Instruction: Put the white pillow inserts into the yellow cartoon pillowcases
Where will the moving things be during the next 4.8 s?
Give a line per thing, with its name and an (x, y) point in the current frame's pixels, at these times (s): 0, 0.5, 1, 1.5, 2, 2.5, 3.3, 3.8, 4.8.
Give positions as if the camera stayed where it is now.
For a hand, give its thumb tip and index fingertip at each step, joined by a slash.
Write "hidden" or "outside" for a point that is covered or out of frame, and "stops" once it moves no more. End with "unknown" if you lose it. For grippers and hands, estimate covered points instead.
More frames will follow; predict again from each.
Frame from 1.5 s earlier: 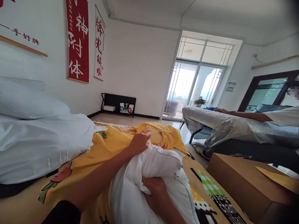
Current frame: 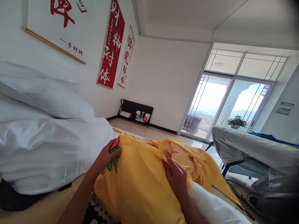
yellow cartoon pillowcase: (143, 180) (150, 186) (157, 181) (143, 181) (162, 191) outside (151, 194) (153, 213) outside
white pillow insert: (210, 207) outside stops
left hand: (121, 147)/(119, 140) (118, 146)/(119, 146) (137, 222)/(146, 214) (104, 148)/(108, 157) (146, 198)/(148, 208) (124, 204)/(123, 199) (141, 146)/(138, 152) (121, 156)/(119, 174) (123, 157)/(115, 163)
right hand: (165, 161)/(164, 163) (201, 181)/(193, 175) (222, 188)/(208, 181) (196, 166)/(199, 172) (222, 188)/(221, 197) (153, 184)/(152, 157) (161, 137)/(164, 150) (167, 143)/(168, 156) (159, 162)/(158, 173)

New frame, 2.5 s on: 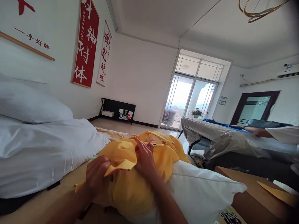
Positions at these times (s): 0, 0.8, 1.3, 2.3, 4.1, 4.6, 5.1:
yellow cartoon pillowcase: (133, 174) (131, 164) (130, 168) (127, 176) (126, 158) (127, 153) (144, 153)
white pillow insert: (199, 190) (199, 190) (199, 190) (199, 190) (179, 198) (186, 207) (197, 212)
left hand: (113, 167)/(112, 167) (122, 135)/(121, 140) (109, 139)/(108, 153) (110, 143)/(104, 150) unknown
right hand: (132, 157)/(130, 141) (137, 128)/(139, 136) (139, 130)/(140, 138) (134, 142)/(134, 149) (178, 151)/(186, 155) (200, 131)/(198, 126) (199, 131)/(197, 131)

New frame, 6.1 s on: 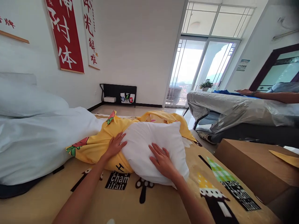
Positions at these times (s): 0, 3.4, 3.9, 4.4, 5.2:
yellow cartoon pillowcase: (104, 143) (139, 159) (143, 124) (138, 127) (138, 127)
white pillow insert: (152, 149) (149, 218) (149, 218) (147, 179) (136, 151)
right hand: (152, 157)/(150, 146) (216, 202)/(232, 221) (183, 133)/(179, 127) (182, 177)/(176, 167) (142, 156)/(144, 155)

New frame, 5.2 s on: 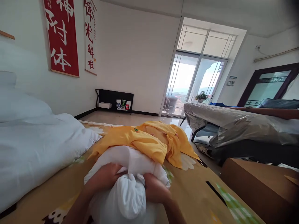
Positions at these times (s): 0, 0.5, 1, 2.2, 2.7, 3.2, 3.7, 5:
white pillow insert: (127, 184) (131, 202) (127, 197) (128, 191) (129, 188) (130, 190) (129, 191) (142, 202)
right hand: (135, 190)/(139, 189) (146, 184)/(151, 186) (137, 164)/(134, 165) (116, 213)/(119, 185) (133, 192)/(120, 173) (123, 204)/(110, 187) (106, 199)/(100, 197) (143, 198)/(131, 193)

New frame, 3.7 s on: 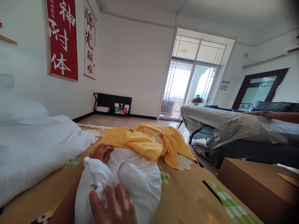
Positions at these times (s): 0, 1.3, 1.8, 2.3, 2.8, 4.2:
yellow cartoon pillowcase: (131, 141) hidden (129, 153) (125, 150) (123, 153) (123, 140)
white pillow insert: (122, 185) (135, 195) (142, 202) (139, 195) (148, 191) (146, 170)
right hand: (99, 194)/(93, 191) (137, 192)/(124, 188) (143, 170)/(138, 169) (140, 176)/(142, 160) (124, 179)/(121, 168) (120, 185)/(121, 162)

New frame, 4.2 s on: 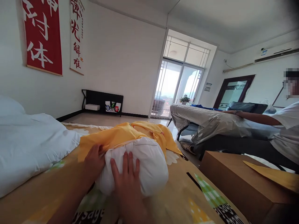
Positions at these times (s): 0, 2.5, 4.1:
yellow cartoon pillowcase: (112, 138) hidden (176, 197)
white pillow insert: (135, 167) (174, 152) outside
right hand: (110, 183)/(111, 161) (117, 167)/(114, 164) unknown

